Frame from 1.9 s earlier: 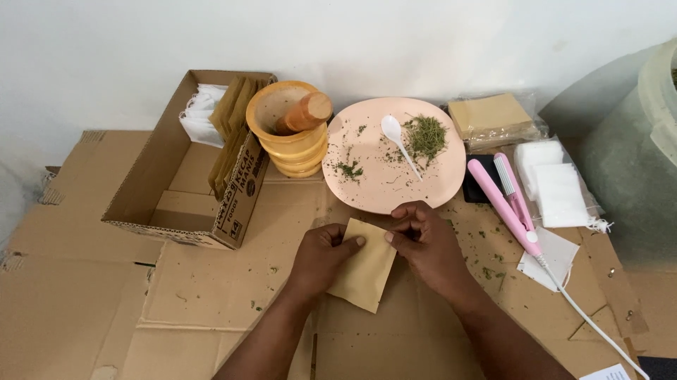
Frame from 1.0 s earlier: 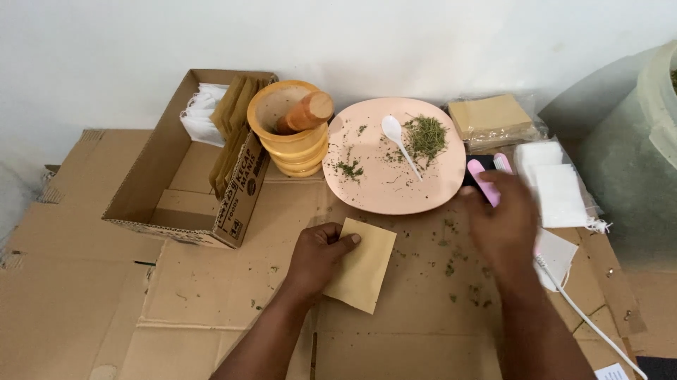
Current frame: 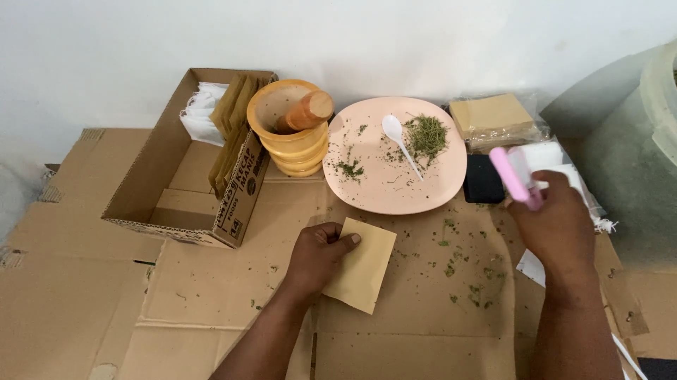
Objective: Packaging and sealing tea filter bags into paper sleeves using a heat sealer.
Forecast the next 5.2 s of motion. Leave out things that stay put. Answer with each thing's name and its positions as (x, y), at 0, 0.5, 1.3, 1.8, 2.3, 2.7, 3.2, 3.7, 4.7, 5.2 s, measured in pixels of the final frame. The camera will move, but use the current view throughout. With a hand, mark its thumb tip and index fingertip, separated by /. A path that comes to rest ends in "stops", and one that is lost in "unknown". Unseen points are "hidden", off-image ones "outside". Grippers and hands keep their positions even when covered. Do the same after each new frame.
pink heat sealer: (526, 192) (412, 236) (399, 243) stops
right hand: (518, 208)/(532, 181) (407, 246)/(405, 222) (393, 254)/(390, 230) (391, 257)/(391, 232) (394, 258)/(391, 233) (393, 256)/(390, 228) (393, 255)/(389, 229) (394, 259)/(390, 234) stops

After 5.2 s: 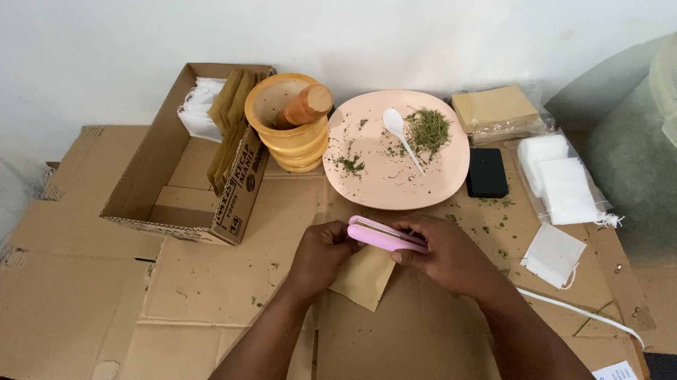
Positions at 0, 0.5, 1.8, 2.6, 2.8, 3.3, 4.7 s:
left hand: (364, 236)/(364, 239) (366, 239)/(365, 241) (364, 229)/(363, 216) stops

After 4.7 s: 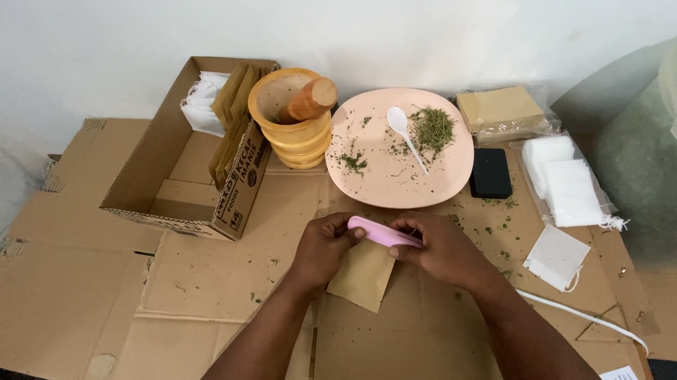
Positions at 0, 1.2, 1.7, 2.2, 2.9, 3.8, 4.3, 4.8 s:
brown paper sleeve: (363, 269) (363, 270) (363, 269) (362, 269) (375, 246) (377, 232) (374, 233) (371, 229)
pink heat sealer: (397, 237) (396, 238) (397, 237) (396, 238) (411, 223) (513, 176) (516, 183) (517, 193)
left hand: (365, 229)/(365, 216) (365, 229)/(366, 215) (365, 230)/(366, 216) (365, 231)/(365, 216) (377, 242)/(375, 220) (376, 242)/(377, 225) (373, 243)/(374, 222) (372, 240)/(368, 223)
right hand: (394, 252)/(394, 235) (394, 250)/(392, 235) (396, 253)/(394, 237) (393, 250)/(391, 236) (406, 237)/(405, 219) (498, 183)/(508, 175) (507, 189)/(523, 177) (459, 194)/(469, 183)

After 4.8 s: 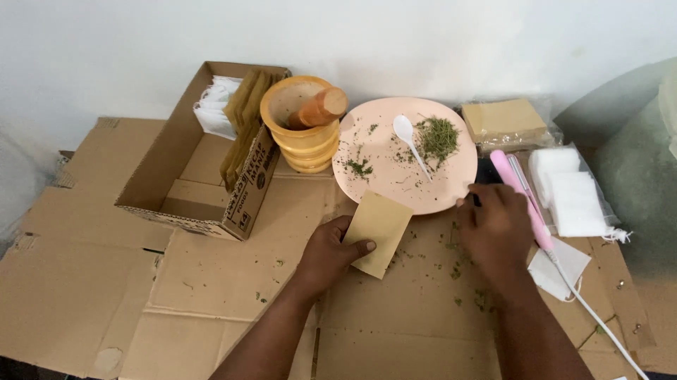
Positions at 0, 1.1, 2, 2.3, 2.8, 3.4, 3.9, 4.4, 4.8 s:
brown paper sleeve: (376, 233) (253, 178) (212, 131) (220, 134) (221, 140) (219, 144) hidden hidden hidden
left hand: (376, 244)/(373, 227) (250, 192)/(244, 176) (197, 150)/(195, 151) (214, 152)/(213, 147) (215, 148)/(215, 162) (217, 135)/(219, 167) (237, 149)/(236, 163) stops
right hand: (462, 202)/(471, 191) (458, 208)/(467, 194) (461, 210)/(467, 196) (460, 209)/(465, 195) (454, 204)/(459, 188) (450, 202)/(454, 187) stops

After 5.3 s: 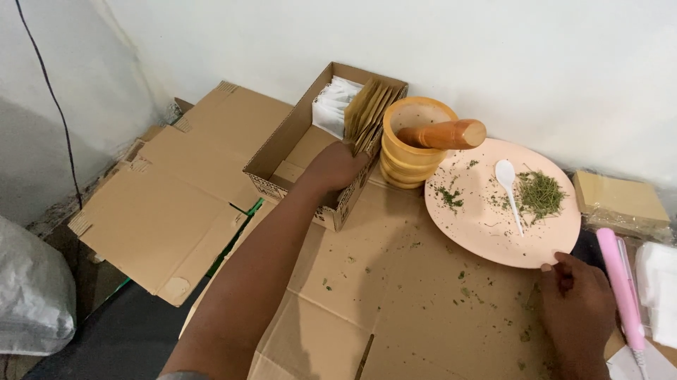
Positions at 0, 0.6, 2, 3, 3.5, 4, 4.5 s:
left hand: (364, 154)/(351, 167) (366, 156)/(356, 166) (371, 140)/(358, 145) (368, 138)/(354, 145) (358, 127)/(341, 134) (317, 122)/(310, 108) (325, 130)/(327, 107)
right hand: (550, 269)/(558, 253) (550, 270)/(560, 253) (548, 270)/(560, 254) (548, 270)/(560, 252) (549, 270)/(559, 254) (538, 260)/(549, 247) (556, 270)/(565, 259)

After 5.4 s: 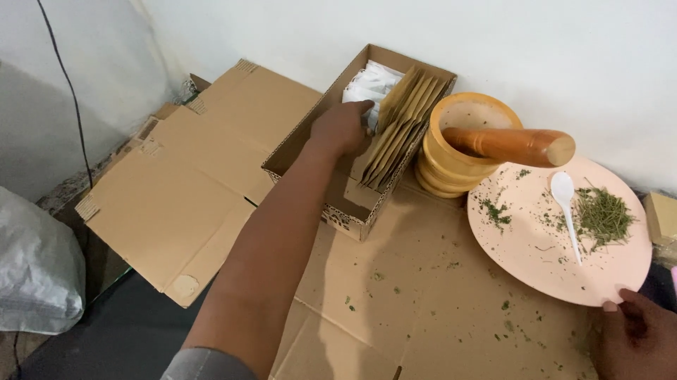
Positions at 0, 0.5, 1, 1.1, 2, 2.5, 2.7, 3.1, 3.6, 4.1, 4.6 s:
white tea filter bag: hidden (360, 119) (358, 120) (353, 116) (438, 194) (519, 263) (535, 272) (590, 331) (593, 348) (565, 346) (572, 324)
left hand: (360, 132)/(372, 102) (359, 134)/(363, 116) (357, 122)/(345, 130) (352, 118)/(342, 124) (422, 215)/(425, 209) (498, 273)/(493, 263) (512, 280)/(509, 258) (557, 325)/(572, 328) (569, 339)/(592, 317) (563, 345)/(562, 328) (560, 330)/(561, 305)
right hand: (611, 304)/(621, 293) (611, 301)/(616, 290) (607, 302)/(614, 290) (604, 301)/(613, 290) (626, 316)/(635, 301) (645, 322)/(654, 310) (654, 330)/(667, 315) (634, 346)/(615, 317) (600, 353)/(597, 340) (603, 350)/(607, 337) (674, 356)/outside

